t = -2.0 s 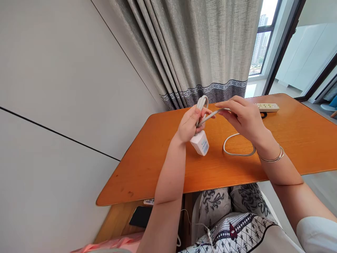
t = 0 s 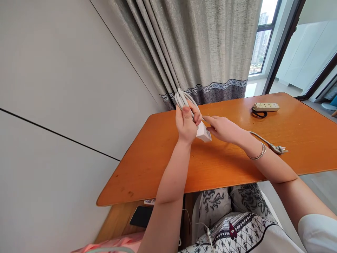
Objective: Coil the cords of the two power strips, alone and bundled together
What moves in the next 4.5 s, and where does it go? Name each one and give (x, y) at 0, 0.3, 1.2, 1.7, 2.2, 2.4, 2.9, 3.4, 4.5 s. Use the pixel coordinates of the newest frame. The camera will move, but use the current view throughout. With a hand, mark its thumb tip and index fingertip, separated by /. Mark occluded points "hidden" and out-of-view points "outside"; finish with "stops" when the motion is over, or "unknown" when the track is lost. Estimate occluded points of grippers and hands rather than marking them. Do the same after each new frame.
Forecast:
white power strip with blue sockets and white cord: (203, 132) (190, 125) (204, 149) (203, 135) (192, 126) (191, 126) (196, 144) (204, 151) (207, 144)
left hand: (176, 96)/(188, 109) (168, 97)/(179, 107) (202, 105)/(209, 125) (142, 95)/(171, 107) (143, 100)/(166, 106) (179, 95)/(186, 106) (217, 115)/(211, 121) (218, 120)/(213, 125) (207, 109)/(211, 110)
right hand: (209, 127)/(201, 122) (208, 135)/(207, 133) (222, 101)/(214, 96) (212, 123)/(205, 114) (212, 121)/(204, 114) (210, 130)/(200, 125) (224, 117)/(221, 121) (218, 105)/(206, 100) (214, 106)/(209, 97)

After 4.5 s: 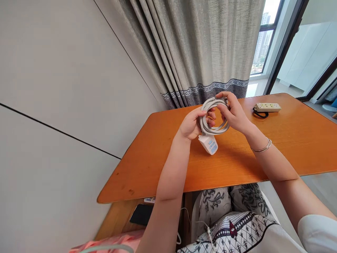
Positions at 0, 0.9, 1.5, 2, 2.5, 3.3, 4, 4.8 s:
white power strip with blue sockets and white cord: (209, 143) (212, 130) (209, 123) (214, 114) (214, 118) (214, 116) (222, 100) (281, 125)
left hand: (209, 108)/(213, 109) (164, 88)/(182, 101) (182, 91)/(189, 105) (201, 101)/(206, 112) unknown
right hand: (216, 106)/(211, 96) (207, 126)/(202, 122) (218, 122)/(210, 116) (219, 114)/(216, 84) (217, 113)/(215, 91) (216, 108)/(217, 97) (228, 95)/(231, 96) (286, 123)/(288, 121)

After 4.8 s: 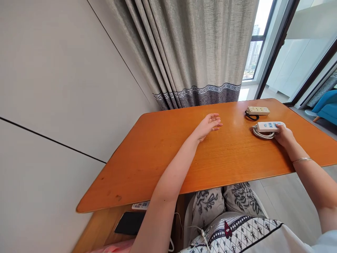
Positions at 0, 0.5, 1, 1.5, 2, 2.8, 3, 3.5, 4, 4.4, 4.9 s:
left hand: (219, 120)/(218, 116) (215, 132)/(214, 129) (213, 140)/(213, 135) (215, 144)/(216, 140) (215, 144)/(217, 141) (215, 142)/(215, 138) stops
right hand: (275, 125)/(277, 124) (274, 127)/(278, 123) (274, 125)/(277, 123) (274, 125)/(278, 123) (251, 128)/(249, 125) (217, 146)/(215, 136) (217, 147)/(216, 136) (218, 147)/(216, 137) (218, 147)/(217, 137) (219, 146)/(217, 137) (236, 127)/(234, 118)

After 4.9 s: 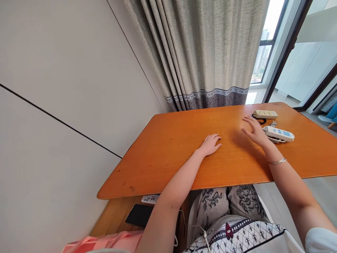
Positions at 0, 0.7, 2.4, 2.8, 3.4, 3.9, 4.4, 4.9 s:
white power strip with blue sockets and white cord: (279, 134) (265, 135) (240, 130) (240, 132) (241, 130) (238, 133) (243, 132) (251, 126)
left hand: (221, 144)/(221, 139) (221, 144)/(221, 139) (168, 125)/(171, 124) unknown
right hand: (242, 130)/(241, 120) (264, 139)/(265, 131) (240, 124)/(235, 126) (238, 126)/(236, 128) (239, 126)/(236, 127) (234, 129)/(234, 131) (238, 129)/(240, 129) (247, 123)/(248, 123)

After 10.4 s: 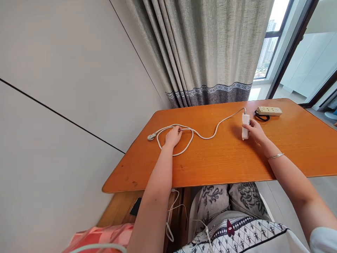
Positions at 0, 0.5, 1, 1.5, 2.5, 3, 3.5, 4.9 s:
white power strip with blue sockets and white cord: (245, 126) (249, 123) (286, 124) stops
cream power strip with black cord: (270, 111) (270, 111) (270, 111) (261, 106) (244, 95) (259, 83) (312, 119) (303, 135)
left hand: (182, 132)/(183, 129) (164, 125)/(164, 121) (176, 129)/(178, 127) (169, 135)/(164, 131) (185, 121)/(186, 119) (223, 122)/(216, 108) (168, 98)/(161, 87) (206, 139)/(208, 125)
right hand: (242, 124)/(244, 122) (250, 128)/(251, 118) (294, 129)/(287, 122) unknown

